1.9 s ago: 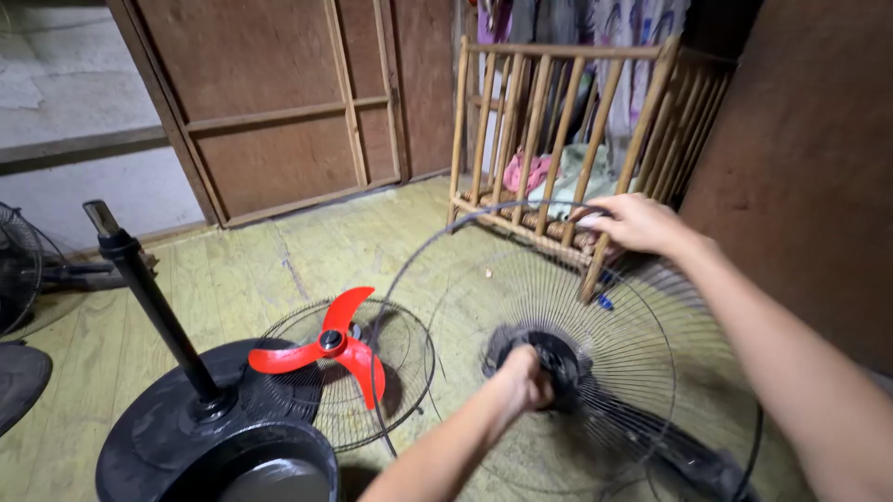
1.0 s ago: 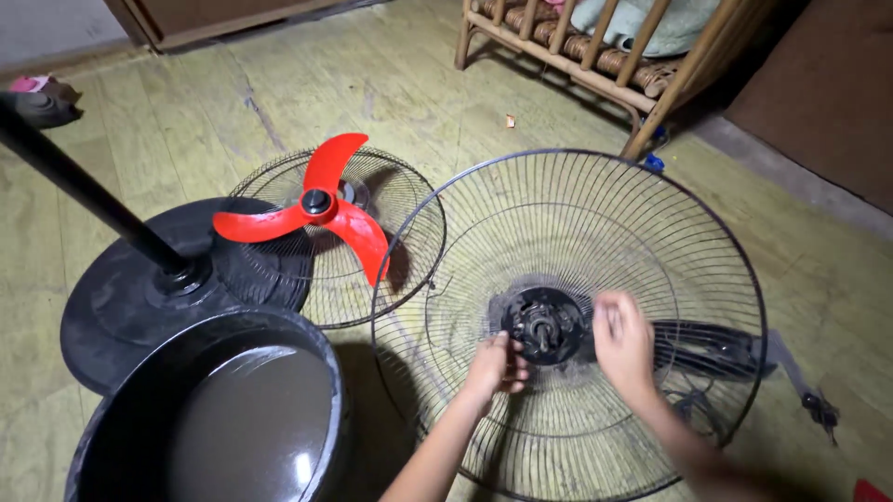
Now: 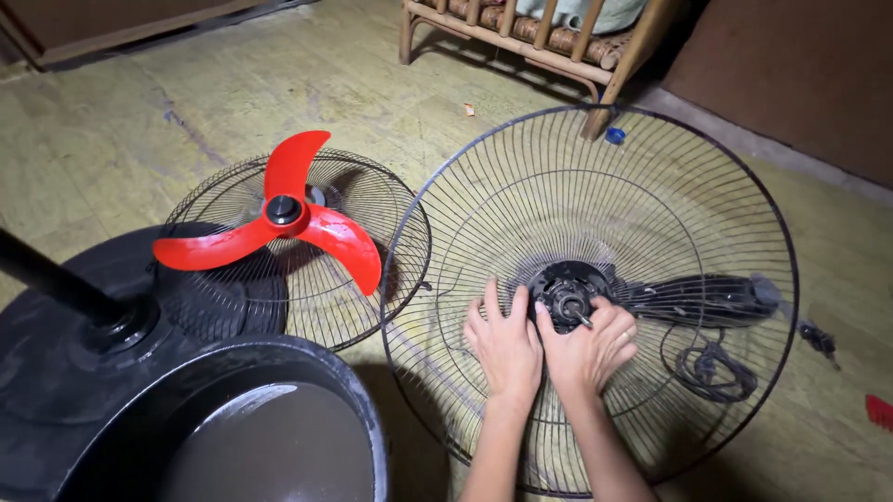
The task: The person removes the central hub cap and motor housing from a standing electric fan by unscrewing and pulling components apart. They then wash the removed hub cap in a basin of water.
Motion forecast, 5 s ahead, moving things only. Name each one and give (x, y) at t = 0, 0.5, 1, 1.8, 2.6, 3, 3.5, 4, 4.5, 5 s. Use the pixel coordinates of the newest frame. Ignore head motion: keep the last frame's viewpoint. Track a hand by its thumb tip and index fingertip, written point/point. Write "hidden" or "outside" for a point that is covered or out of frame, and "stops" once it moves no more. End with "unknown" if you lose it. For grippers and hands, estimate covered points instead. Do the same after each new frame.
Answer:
black fan head with wire rear grille: (569, 297) (577, 298) (576, 296) (585, 291) (574, 297) (577, 299) (580, 297) (583, 300) (588, 298) (588, 307)
left hand: (526, 319)/(520, 286) (505, 291)/(492, 257) (514, 278)/(497, 245) (560, 291)/(589, 272) (586, 331)/(550, 300) (587, 304)/(563, 311) (586, 302)/(570, 310) (587, 302)/(571, 309) (565, 323)/(563, 298) (567, 323)/(539, 277)
right hand: (537, 309)/(597, 302) (554, 307)/(590, 285) (551, 307)/(578, 281) (560, 317)/(603, 298) (589, 327)/(586, 252) (599, 333)/(590, 251) (607, 327)/(593, 248) (615, 329)/(592, 252) (612, 323)/(588, 282) (618, 334)/(598, 291)

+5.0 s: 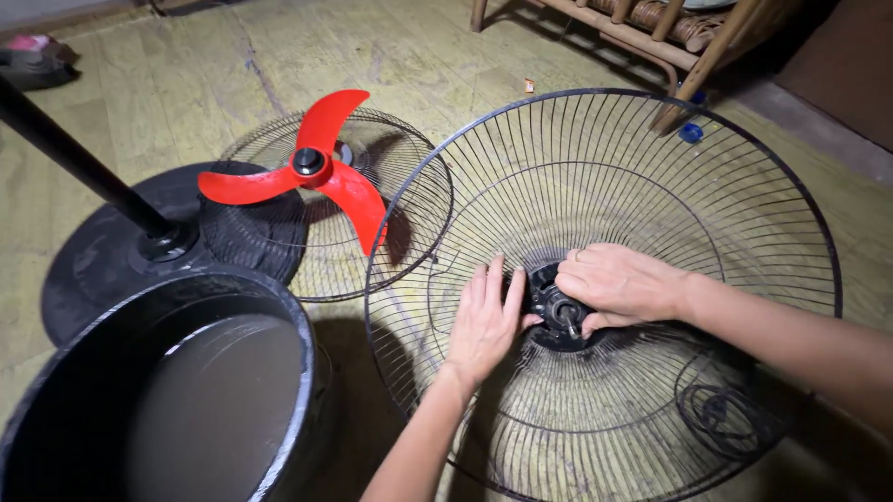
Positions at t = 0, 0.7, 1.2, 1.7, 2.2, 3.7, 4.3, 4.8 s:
left hand: (540, 320)/(517, 265) (531, 314)/(514, 265) (533, 312)/(517, 264) (531, 314)/(516, 265) (529, 311)/(515, 264) (523, 317)/(511, 280) (541, 334)/(524, 300) (537, 325)/(536, 292)
right hand: (588, 343)/(576, 292) (573, 338)/(567, 283) (574, 340)/(571, 287) (575, 342)/(575, 290) (574, 339)/(576, 293) (642, 329)/(657, 282) (666, 276)/(667, 267) (593, 343)/(589, 287)

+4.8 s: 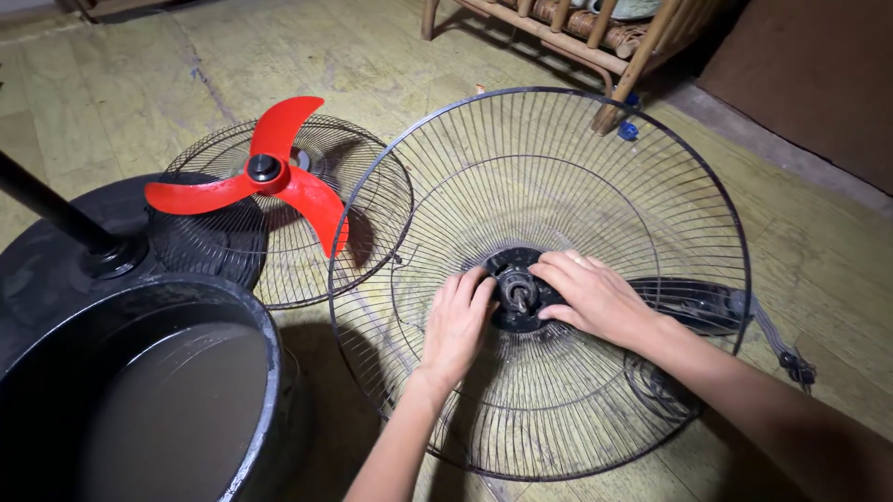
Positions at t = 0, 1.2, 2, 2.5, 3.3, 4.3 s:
left hand: (494, 309)/(491, 278) (488, 290)/(481, 240) (488, 281)/(484, 238) (490, 279)/(488, 238) (530, 304)/(518, 281) (549, 294)/(518, 283)
right hand: (544, 321)/(538, 270) (534, 309)/(526, 275) (535, 315)/(535, 282) (532, 321)/(544, 286) (532, 309)/(548, 265) (535, 309)/(550, 287)

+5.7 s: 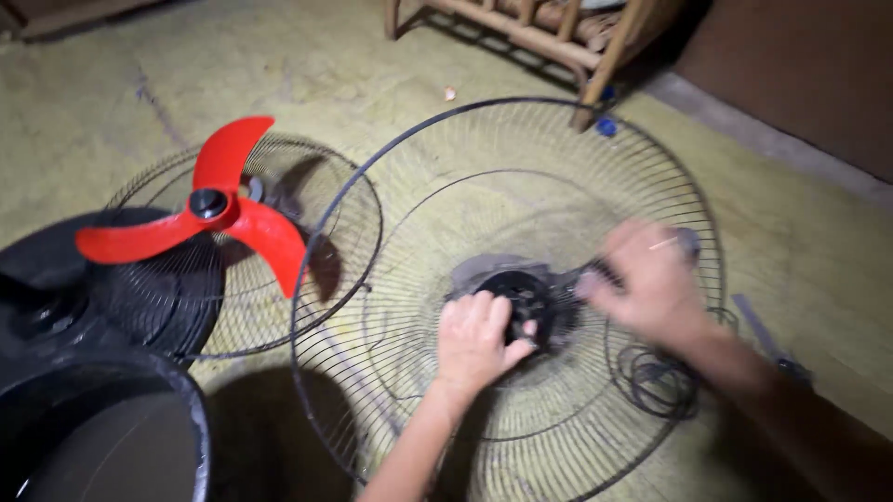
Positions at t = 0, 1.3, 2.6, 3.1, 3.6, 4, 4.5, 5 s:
black fan head with wire rear grille: (513, 312) (474, 322) (461, 320) (466, 311) (466, 300) (468, 307) (465, 307) (474, 303)
left hand: (537, 327)/(501, 318) (472, 335)/(461, 308) (466, 332)/(461, 301) (464, 335)/(442, 292) (464, 321)/(449, 291) (472, 314)/(455, 297) (465, 316)/(446, 296) (478, 306)/(470, 292)
right hand: (589, 287)/(607, 252) (580, 289)/(592, 254) (464, 359)/(478, 298) (466, 349)/(493, 312) (460, 331)/(493, 304) (452, 344)/(486, 311) (452, 343)/(490, 314) (451, 334)/(493, 314)

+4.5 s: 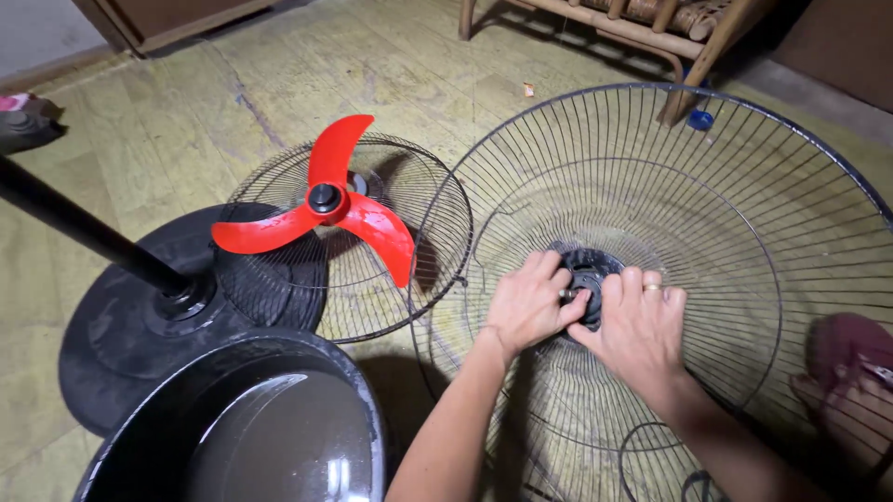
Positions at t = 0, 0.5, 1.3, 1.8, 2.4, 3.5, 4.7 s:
black fan head with wire rear grille: (585, 290) (594, 286) (593, 284) (596, 286) (628, 267) (645, 270) (640, 268)
left hand: (587, 298)/(563, 279) (598, 289)/(587, 276) (590, 288)/(589, 273) (600, 284)/(594, 275) (597, 287)/(606, 251) (621, 281)/(654, 241) (626, 278)/(641, 237)
right hand: (569, 324)/(612, 296) (569, 315)/(617, 296) (559, 314)/(618, 286) (567, 316)/(618, 282) (644, 287)/(663, 268) (671, 274)/(680, 247) (671, 272)/(680, 250)

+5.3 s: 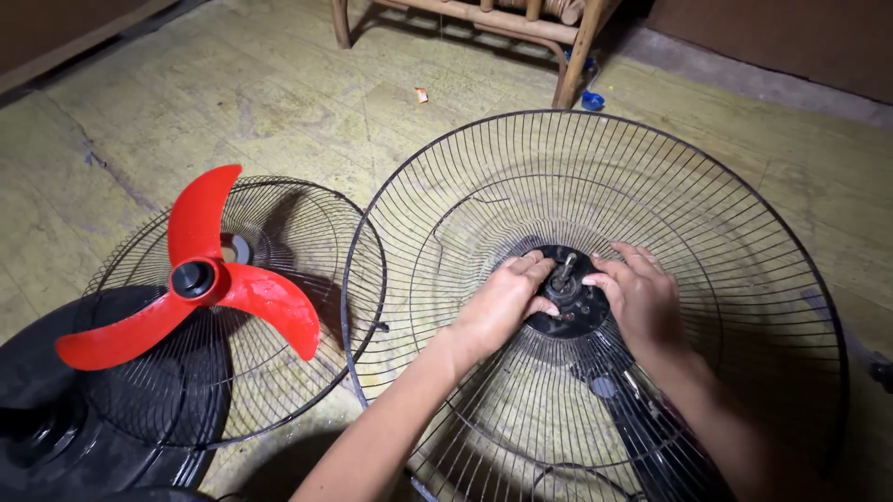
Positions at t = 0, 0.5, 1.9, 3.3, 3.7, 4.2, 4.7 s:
black fan head with wire rear grille: (562, 290) (566, 289) (551, 296) (544, 299) (538, 297) (537, 299) (530, 303)
left hand: (556, 313)/(552, 258) (565, 314)/(546, 262) (545, 322)/(529, 267) (543, 324)/(518, 275) (543, 322)/(508, 274) (544, 320)/(502, 279) (544, 320)/(492, 296)
right hand: (590, 277)/(600, 256) (592, 273)/(600, 257) (554, 318)/(567, 284) (563, 287)/(543, 249) (553, 277)/(539, 248) (552, 275)/(541, 253) (535, 278)/(537, 259)

